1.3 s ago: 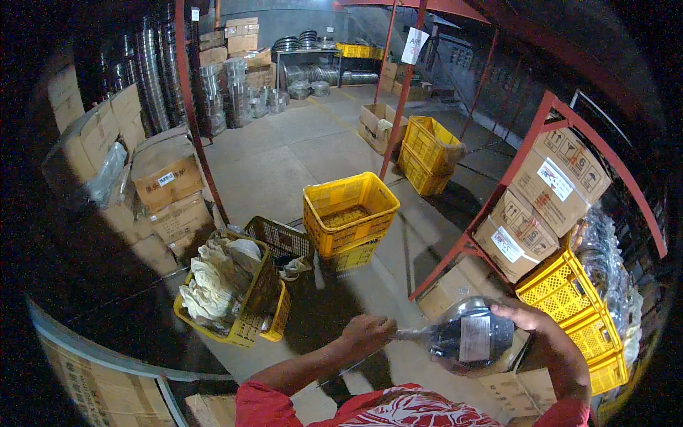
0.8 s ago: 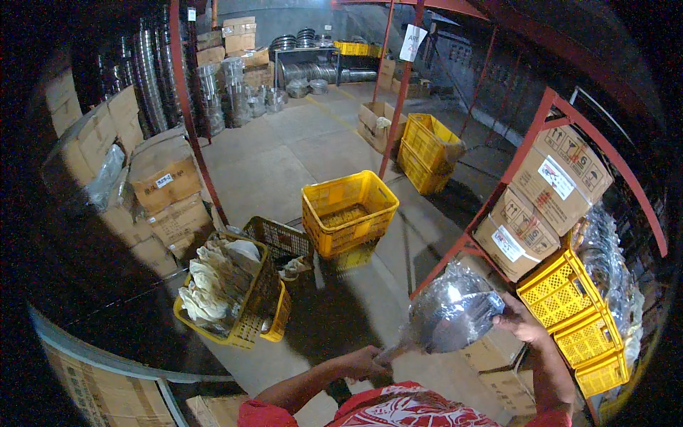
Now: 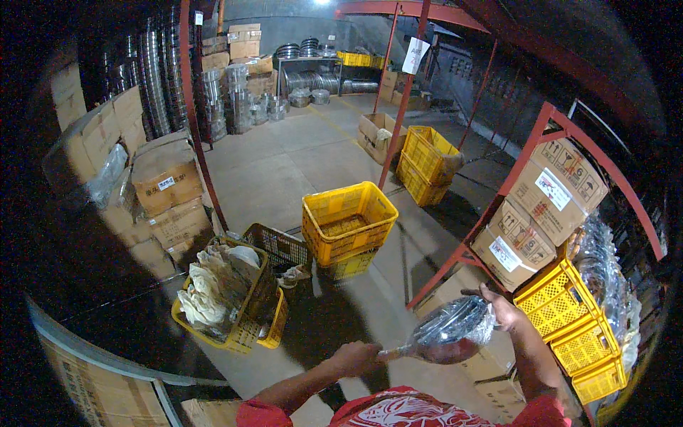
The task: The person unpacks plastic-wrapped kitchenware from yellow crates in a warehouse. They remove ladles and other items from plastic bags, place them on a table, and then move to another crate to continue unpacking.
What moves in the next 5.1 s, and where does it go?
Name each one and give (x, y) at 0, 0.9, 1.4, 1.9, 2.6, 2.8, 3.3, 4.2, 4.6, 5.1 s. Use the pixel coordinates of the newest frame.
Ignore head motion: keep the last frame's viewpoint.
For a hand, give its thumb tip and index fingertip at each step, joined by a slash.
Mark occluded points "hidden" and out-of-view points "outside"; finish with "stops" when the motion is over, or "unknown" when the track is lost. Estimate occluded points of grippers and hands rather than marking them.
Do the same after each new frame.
plastic-wrapped steel pan with wooden handle: (446, 332) (445, 322) (447, 312) (514, 382) outside hidden hidden hidden hidden hidden
left hand: (379, 366)/(376, 358) (385, 367)/(379, 367) (396, 370)/(386, 374) (462, 404)/(454, 402) outside outside unknown
right hand: (481, 288)/(466, 295) (487, 318)/(479, 320) (487, 298)/(485, 291) (545, 374)/(540, 372) outside outside unknown

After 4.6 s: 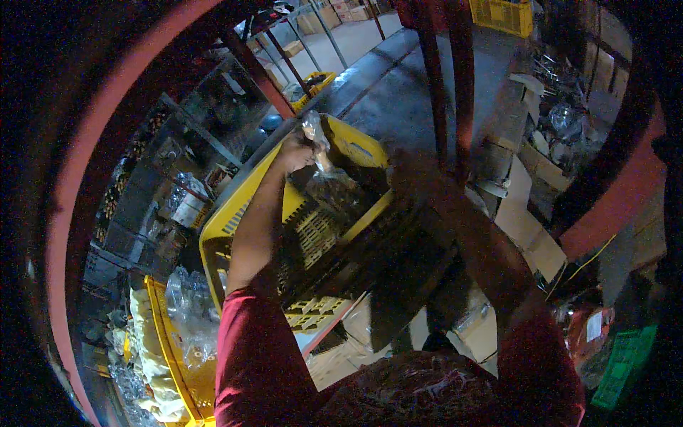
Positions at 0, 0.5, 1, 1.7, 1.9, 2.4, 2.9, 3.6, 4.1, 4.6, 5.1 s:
plastic-wrapped steel pan with wooden handle: (331, 181) (344, 176) (340, 182) (327, 185) (328, 186) (340, 187) (315, 200) (250, 258) (247, 264) (240, 259) (240, 259)
yellow plastic crate: (304, 224) (309, 221) (307, 223) (305, 227) (307, 226) (306, 224) (307, 228) (304, 231) (302, 234) (295, 238) (295, 238)
left hand: (323, 149)/(322, 138) (327, 143)/(325, 141) (328, 142)/(324, 132) (319, 154)/(318, 136) (316, 154)/(311, 145) (341, 147)/(332, 128) (300, 176)/(293, 157) (224, 243)/(221, 235) (220, 236)/(217, 229) (167, 317)/(156, 313) (202, 318)/(196, 320)
right hand: (388, 170)/(387, 146) (393, 168)/(386, 142) (394, 167)/(386, 144) (381, 164)/(382, 140) (385, 165)/(385, 142) (384, 164)/(383, 139) (386, 164)/(383, 141) (393, 161)/(388, 140) (385, 159)/(387, 140) (439, 160)/(442, 143) (395, 324)/(396, 309)

